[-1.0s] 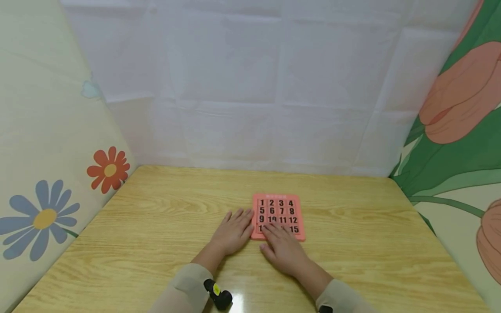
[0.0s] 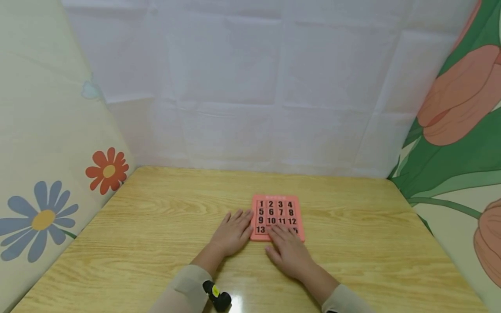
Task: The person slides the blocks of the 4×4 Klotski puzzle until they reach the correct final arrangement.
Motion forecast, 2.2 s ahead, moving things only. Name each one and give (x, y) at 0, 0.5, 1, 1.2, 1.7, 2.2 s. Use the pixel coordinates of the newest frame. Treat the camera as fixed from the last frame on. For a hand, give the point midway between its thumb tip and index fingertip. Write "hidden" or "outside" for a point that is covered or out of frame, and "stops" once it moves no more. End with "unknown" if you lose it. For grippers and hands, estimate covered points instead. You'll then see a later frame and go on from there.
pink number 14 tile: (283, 230) (282, 230) (282, 230) (279, 231) (274, 231) (271, 230)
right hand: (250, 236) (262, 237) (261, 237) (259, 237) (254, 237) (251, 238)

